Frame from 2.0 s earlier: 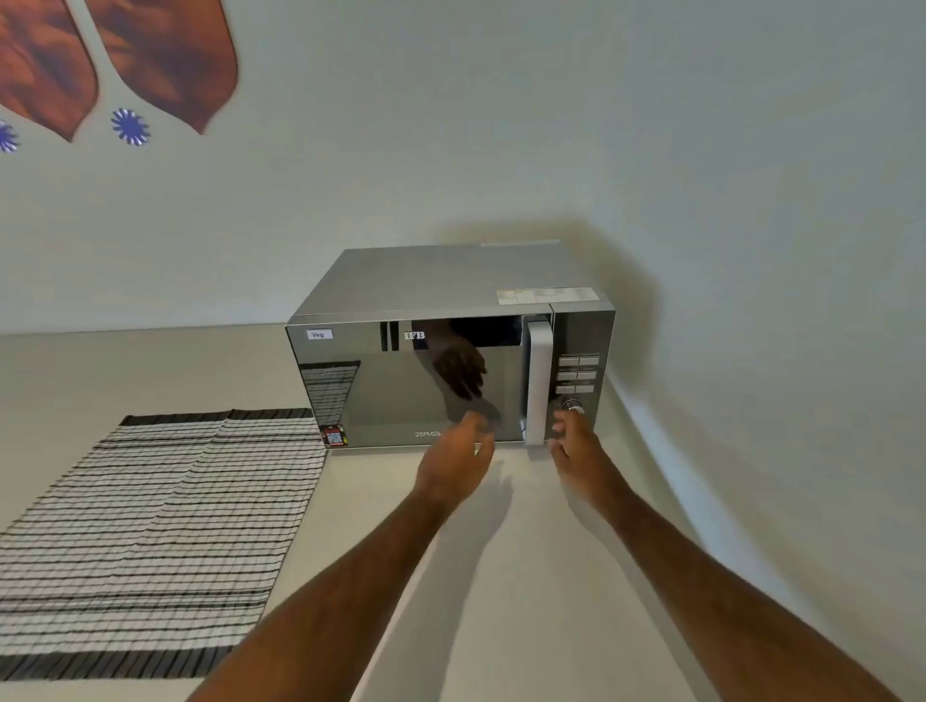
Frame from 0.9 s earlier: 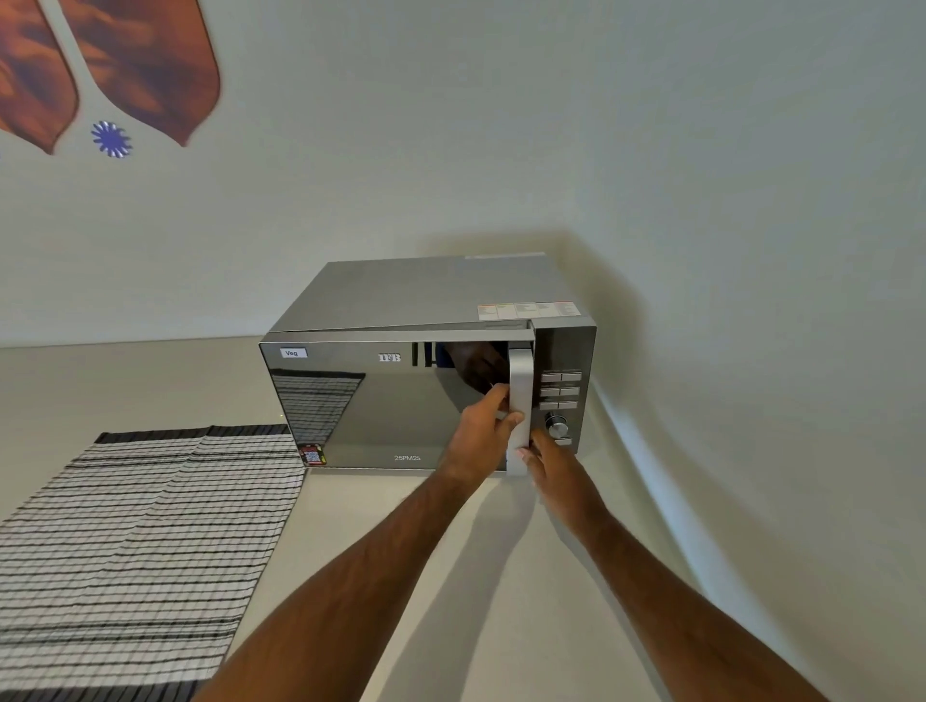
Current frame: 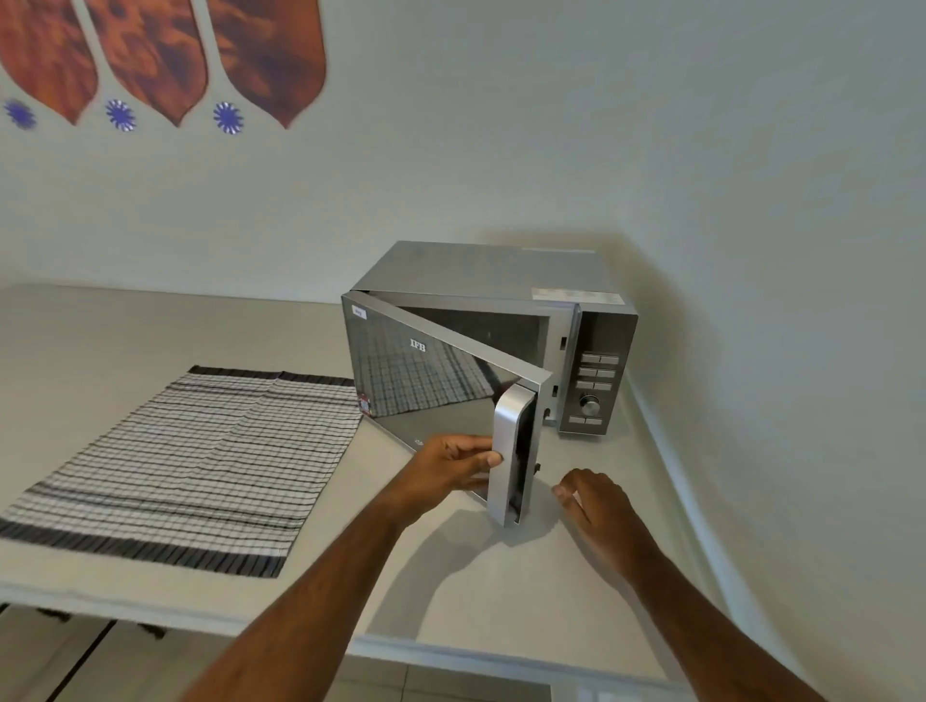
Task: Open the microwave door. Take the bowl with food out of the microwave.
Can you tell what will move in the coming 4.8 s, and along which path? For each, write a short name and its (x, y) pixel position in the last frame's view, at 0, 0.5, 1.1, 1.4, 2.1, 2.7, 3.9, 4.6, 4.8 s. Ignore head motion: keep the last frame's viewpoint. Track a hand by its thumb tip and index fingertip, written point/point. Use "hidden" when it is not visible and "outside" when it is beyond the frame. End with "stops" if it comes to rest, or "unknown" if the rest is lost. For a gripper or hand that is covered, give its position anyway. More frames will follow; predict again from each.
mirrored microwave door: (434, 397) (395, 414) (301, 430) (284, 436) (287, 421) stops
glass bowl of orange snacks: hidden (465, 350) (465, 350) (465, 350) (465, 350) (464, 344) (467, 355) (471, 440) (461, 472)
left hand: (495, 455)/(506, 444) (394, 498)/(410, 500) (174, 514)/(232, 507) (111, 461)/(138, 421) (443, 391)/(437, 388) (441, 329)/(439, 340) (444, 349)/(450, 361) (439, 423)/(447, 433) (425, 453)/(434, 463)
right hand: (560, 489)/(562, 495) (517, 516)/(536, 477) (506, 515)/(530, 477) (507, 511)/(524, 474) (482, 437)/(488, 416) (486, 351)/(485, 339) (491, 360)/(486, 369) (503, 435)/(501, 437) (494, 467)/(495, 466)

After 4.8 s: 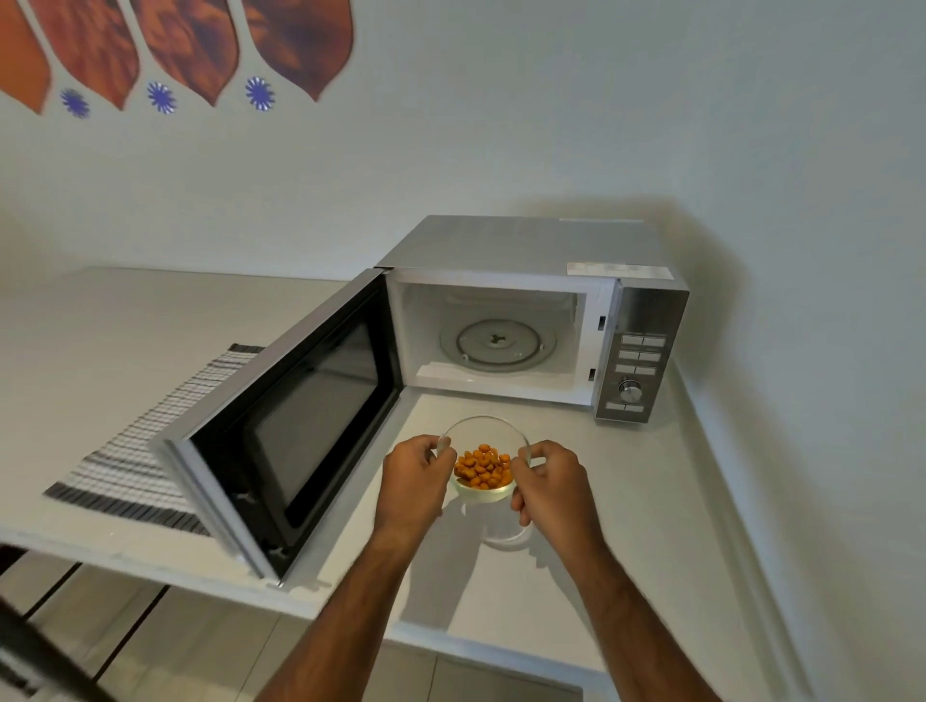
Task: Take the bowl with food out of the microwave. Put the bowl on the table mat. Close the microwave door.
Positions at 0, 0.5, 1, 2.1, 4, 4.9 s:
mirrored microwave door: (299, 412) (299, 412) (299, 412) (299, 412) (459, 380) (488, 352)
glass bowl of orange snacks: (483, 460) (385, 559) (174, 620) (185, 479) stops
left hand: (445, 439)/(455, 449) (330, 547)/(345, 532) (124, 600)/(149, 579) (147, 467)/(165, 459) (515, 425)/(523, 423) (596, 349)/(592, 342)
right hand: (519, 456)/(520, 455) (419, 549)/(430, 561) (208, 610)/(224, 618) (185, 484)/(192, 473) (472, 503)/(461, 502) (592, 397)/(582, 403)

